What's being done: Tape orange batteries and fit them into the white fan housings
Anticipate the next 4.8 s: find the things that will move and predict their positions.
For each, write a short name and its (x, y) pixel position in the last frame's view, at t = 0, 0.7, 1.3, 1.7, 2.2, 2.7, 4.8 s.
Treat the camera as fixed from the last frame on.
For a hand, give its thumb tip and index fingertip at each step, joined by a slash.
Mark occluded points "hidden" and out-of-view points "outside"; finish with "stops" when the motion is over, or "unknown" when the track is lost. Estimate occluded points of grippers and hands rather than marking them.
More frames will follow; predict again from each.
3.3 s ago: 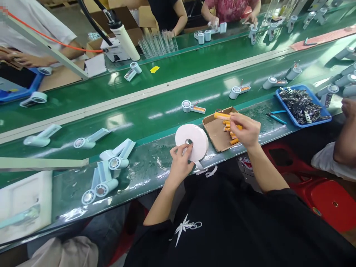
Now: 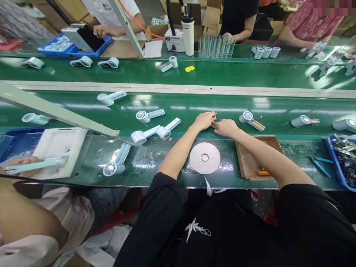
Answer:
white tape roll: (205, 158) (202, 150) (218, 149) (206, 150) (218, 153) (216, 148) (200, 158)
orange battery: (222, 125) (237, 130) stops
orange battery: hidden hidden hidden hidden (257, 145) (235, 152) (234, 119)
white fan housing: (214, 122) (222, 124) stops
white fan housing: (167, 130) (167, 130) (167, 130) (167, 130) (167, 130) (167, 130) (215, 125)
left hand: (214, 118)/(215, 119) (197, 169)/(202, 157) (212, 162)/(222, 156) (207, 170)/(211, 155) (216, 169)/(223, 158) (213, 164)/(226, 157) (209, 131)/(210, 128)
right hand: (215, 129)/(213, 125) (253, 172)/(246, 166) (228, 194)/(227, 196) (256, 154)/(255, 147) (283, 157)/(282, 152) (254, 171)/(248, 154) (226, 124)/(227, 113)

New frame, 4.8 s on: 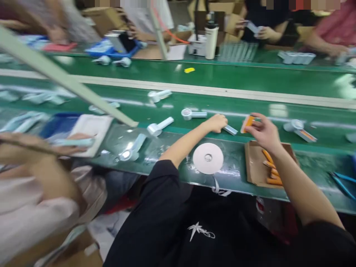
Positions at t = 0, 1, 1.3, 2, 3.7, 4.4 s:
white tape roll: (208, 158) (208, 158) (206, 159) (225, 153) (200, 151) (204, 153)
orange battery: (248, 123) (238, 128) stops
orange battery: hidden hidden hidden hidden (351, 200) (299, 187)
white fan housing: (192, 114) (192, 114) (192, 114) (192, 114) (192, 114) (228, 123)
left hand: (221, 132)/(222, 130) (235, 119)/(235, 120) (202, 173)/(209, 160) (227, 173)/(236, 162) (208, 173)/(213, 160) (216, 122)/(222, 122)
right hand: (240, 126)/(242, 115) (237, 133)/(233, 128) (280, 169)/(272, 162) (252, 169)/(251, 165) outside (299, 196)/(311, 184)

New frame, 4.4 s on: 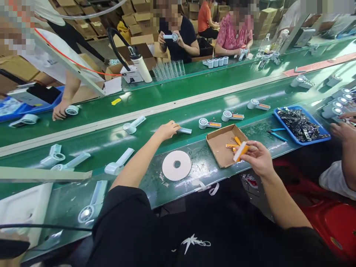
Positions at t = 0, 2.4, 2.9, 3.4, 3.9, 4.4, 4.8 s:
white tape roll: (177, 165) hidden hidden (183, 156) (199, 155) (205, 165) (202, 165)
orange battery: (241, 151) (211, 125) stops
orange battery: hidden hidden (228, 147) (237, 138) (234, 152) (232, 154) (224, 154)
white fan housing: (180, 129) (203, 124) stops

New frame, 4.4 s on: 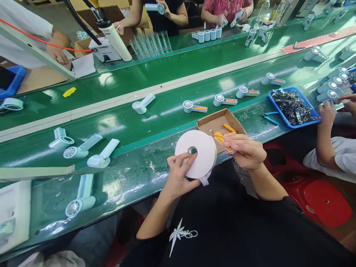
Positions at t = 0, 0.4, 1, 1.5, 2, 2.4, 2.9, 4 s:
white tape roll: (196, 153) (192, 152) (187, 144) (192, 148) (206, 161) (174, 160) (171, 158) (171, 158)
orange battery: (222, 141) (214, 141) (227, 137) (229, 136) (235, 133) (208, 154) (204, 164) (225, 152)
white fan housing: (142, 105) (142, 105) (142, 105) (142, 105) (142, 105) (142, 105) (142, 105) (178, 110)
left hand: (197, 175)/(197, 155) (195, 171)/(196, 154) (199, 158)/(198, 145) (202, 164)/(195, 151) (199, 174)/(205, 163) (176, 165)/(174, 154) (203, 160)/(204, 161) (178, 118)/(182, 115)
right hand: (224, 150)/(227, 151) (221, 159)/(222, 153) (221, 142)/(225, 130) (225, 137)/(235, 130) (227, 130)/(236, 123) (203, 162)/(201, 138) (203, 173)/(196, 159) (222, 145)/(219, 136)

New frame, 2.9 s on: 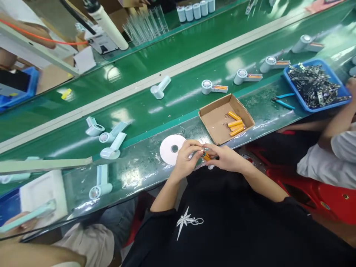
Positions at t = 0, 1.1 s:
orange battery: (206, 156) (228, 143)
white fan housing: (160, 88) (179, 99)
left hand: (204, 151)/(206, 152) (181, 108)/(185, 105)
right hand: (206, 163)/(199, 150) (224, 136)/(222, 125)

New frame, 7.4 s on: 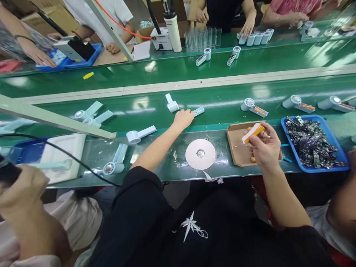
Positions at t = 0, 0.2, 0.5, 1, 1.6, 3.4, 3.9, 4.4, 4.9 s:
white tape roll: (200, 154) (200, 154) (200, 154) (200, 154) (203, 147) hidden hidden (197, 149) (197, 149)
orange battery: (253, 133) (242, 124) (207, 111) (218, 112) (234, 112) stops
white fan housing: (192, 114) (197, 118) (200, 118) (202, 116) (226, 114) stops
bunch of orange batteries: hidden (257, 156) (257, 156) (257, 156) (257, 156) hidden hidden (250, 160) (229, 158)
left hand: (196, 118)/(193, 116) (195, 121)/(195, 121) (197, 114)/(198, 115) (201, 110)/(202, 110) (200, 163)/(202, 150) unknown
right hand: (248, 136)/(257, 123) (236, 128)/(243, 114) (203, 116)/(200, 108) (202, 122)/(202, 118) (223, 179)/(219, 171) outside unknown

